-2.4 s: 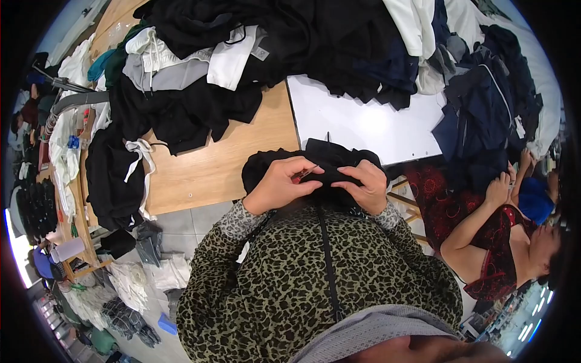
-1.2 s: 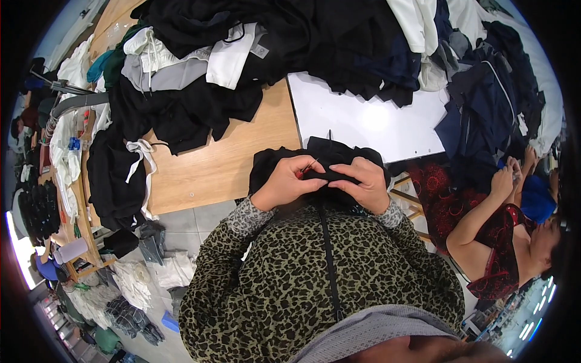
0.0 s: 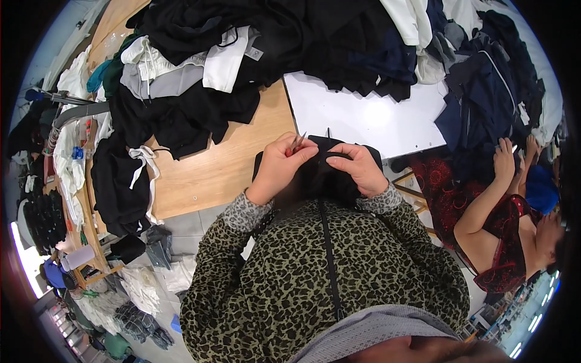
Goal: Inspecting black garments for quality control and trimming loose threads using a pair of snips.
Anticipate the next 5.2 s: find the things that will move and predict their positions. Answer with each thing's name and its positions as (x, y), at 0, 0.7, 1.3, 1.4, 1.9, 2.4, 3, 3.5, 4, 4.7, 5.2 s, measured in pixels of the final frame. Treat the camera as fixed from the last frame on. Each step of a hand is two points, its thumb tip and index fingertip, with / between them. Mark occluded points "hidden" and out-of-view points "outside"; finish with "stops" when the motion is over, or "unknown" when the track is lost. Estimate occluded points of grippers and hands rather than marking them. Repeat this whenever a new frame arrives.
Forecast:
black garment: (321, 172) (319, 179) (321, 177) (319, 176) (322, 178) (322, 178) (326, 179) (324, 180) (333, 167) stops
red-handled thread snips: (294, 146) (313, 137) (309, 130) (312, 127) (315, 146) (309, 139) (313, 153) (314, 155) (321, 152) (303, 169) (306, 171)
left hand: (313, 150)/(311, 146) (328, 145)/(327, 151) (324, 137)/(328, 144) (322, 137)/(324, 139) (326, 150)/(322, 137) (327, 142)/(326, 145) (322, 162)/(312, 146) (321, 163)/(315, 150) (336, 175)/(339, 145) (327, 185)/(326, 168) (328, 178)/(325, 174)
right hand: (330, 160)/(325, 157) (331, 163)/(326, 156) (332, 159)/(329, 154) (333, 157)/(331, 152) (331, 157)/(335, 147) (329, 160)/(333, 153) (328, 152)/(334, 145) (327, 157)/(335, 148) (346, 175)/(345, 156) (349, 188)/(351, 160) (346, 186)/(348, 168)

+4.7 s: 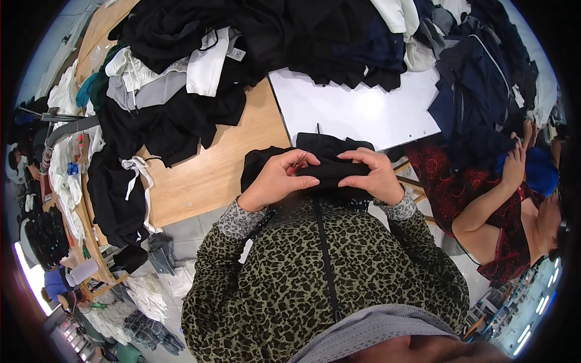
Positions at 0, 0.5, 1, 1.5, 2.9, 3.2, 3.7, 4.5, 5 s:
red-handled thread snips: (292, 169) (296, 170) (298, 158) (288, 157) (289, 170) hidden hidden (289, 166) (290, 166)
left hand: (318, 183)/(316, 166) (319, 176)/(316, 171) (312, 162)/(313, 170) (305, 163)/(305, 165) (315, 181)/(314, 169) stops
right hand: (341, 185)/(341, 156) (338, 183)/(339, 164) (337, 171)/(333, 166) (339, 181)/(333, 164) (339, 178)/(336, 166) (341, 177)/(338, 167) (340, 176)/(339, 167) (331, 178)/(332, 165) (331, 179)/(332, 169)

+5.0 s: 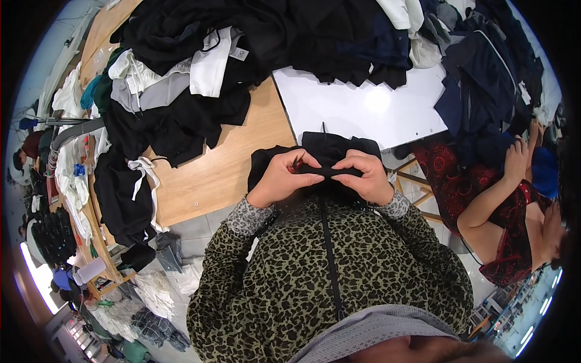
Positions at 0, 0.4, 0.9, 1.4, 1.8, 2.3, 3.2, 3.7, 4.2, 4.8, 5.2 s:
black garment: (325, 165) (325, 167) (325, 166) (323, 171) (323, 168) (323, 168) (325, 162) (326, 169) (316, 173) (317, 173) (323, 177)
red-handled thread snips: (295, 166) (294, 165) (292, 163) (298, 172) hidden hidden (316, 189) (315, 169) (304, 157) (291, 143) (310, 156)
left hand: (321, 179)/(317, 168) (324, 183)/(326, 153) (318, 178)/(318, 154) (321, 189)/(324, 164) (316, 176)/(316, 164) (315, 175)/(315, 162) (322, 176)/(327, 169) (320, 169)/(319, 167) (310, 148)/(308, 147) (307, 143)/(303, 132) (321, 167)/(307, 148)
right hand: (337, 179)/(337, 169) (341, 164)/(340, 163) (333, 179)/(338, 152) (343, 170)/(339, 161) (334, 167)/(334, 164) (327, 179)/(327, 160) (332, 180)/(335, 169) (327, 179)/(328, 167) (325, 162)/(324, 158) (325, 154)/(325, 153) (327, 154)/(329, 146)

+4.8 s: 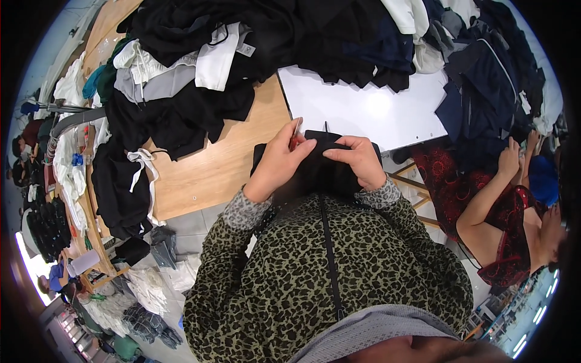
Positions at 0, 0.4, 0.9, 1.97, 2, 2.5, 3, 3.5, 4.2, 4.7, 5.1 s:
black garment: (320, 171) (326, 175) (327, 176) (328, 178) (328, 177) (334, 175) (333, 175) (327, 172) (300, 158) (285, 158) (284, 151)
red-handled thread snips: (295, 139) (314, 153) (319, 154) (321, 156) (321, 156) (321, 167) (321, 163) (300, 163) (257, 133) hidden hidden
left hand: (310, 140)/(306, 129) (324, 164)/(310, 145) (330, 163)/(318, 143) (327, 165)/(321, 145) (328, 166)/(322, 146) (330, 181)/(325, 159) (329, 176)/(324, 155) (325, 172)/(323, 153) (261, 141)/(254, 135) (261, 145)/(255, 141) (264, 145)/(256, 138)
right hand: (328, 152)/(327, 151) (330, 152)/(332, 145) (330, 154)/(334, 147) (333, 156)/(333, 148) (333, 156)/(333, 148) (340, 177)/(338, 169) (339, 174)/(337, 166) (338, 163)/(330, 151) (318, 184)/(309, 165) (261, 325)/(259, 324) (277, 317)/(266, 312)

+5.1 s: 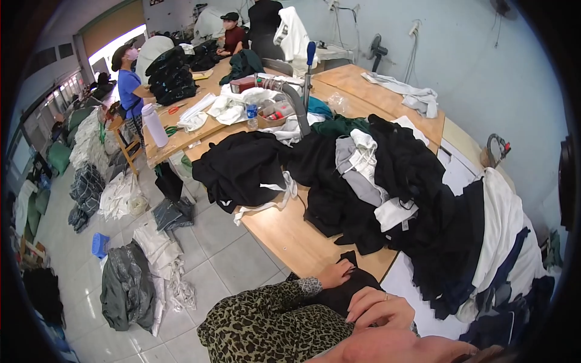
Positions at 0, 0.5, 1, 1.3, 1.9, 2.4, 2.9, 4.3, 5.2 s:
black garment: (340, 289) (340, 289) (340, 289) (340, 289) (340, 289) (340, 289) (340, 289) (340, 289) (367, 304)
left hand: (350, 275)/(352, 267) (350, 275)/(352, 266) (350, 275)/(352, 265) (348, 274)/(351, 265) (347, 273)/(349, 264) (347, 274)/(349, 264) (347, 274)/(350, 265) (347, 274)/(350, 264) (376, 287)/(377, 277)
right hand: (360, 343)/(361, 334) (376, 339)/(371, 331) (384, 339)/(384, 333) (384, 342)/(386, 337) (382, 348)/(385, 340) (382, 341)/(388, 335) (374, 339)/(380, 333) (435, 307)/(431, 310) (407, 286)/(410, 281)

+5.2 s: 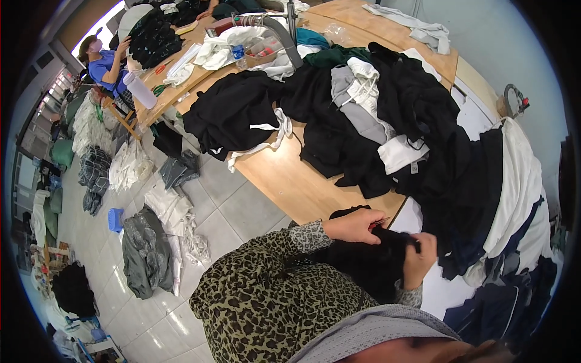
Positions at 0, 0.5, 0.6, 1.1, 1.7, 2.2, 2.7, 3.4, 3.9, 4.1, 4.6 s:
black garment: (370, 256) (378, 233) (378, 234) (382, 237) stops
red-handled thread snips: (374, 225) (355, 215) (355, 216) (357, 222) (360, 229) (361, 224) (359, 225) (364, 231) (360, 234) stops
left hand: (377, 241)/(379, 229) (360, 211)/(365, 207) (357, 211)/(364, 208) (362, 225)/(368, 223) (374, 224)/(374, 234) (374, 207)/(377, 212) (371, 206)/(375, 212) (382, 225)/(382, 227) (373, 221)/(379, 224) (374, 222)/(380, 224) (377, 229)/(376, 230)
right hand: (412, 242)/(415, 237) (417, 250)/(427, 255) (417, 251)/(427, 255) (350, 266)/(346, 256) (410, 243)/(404, 232) (412, 249)/(406, 238) (406, 247)/(400, 238) (397, 246)/(396, 240) (396, 248)/(403, 238) (398, 248)/(404, 237) (402, 246)/(406, 238)

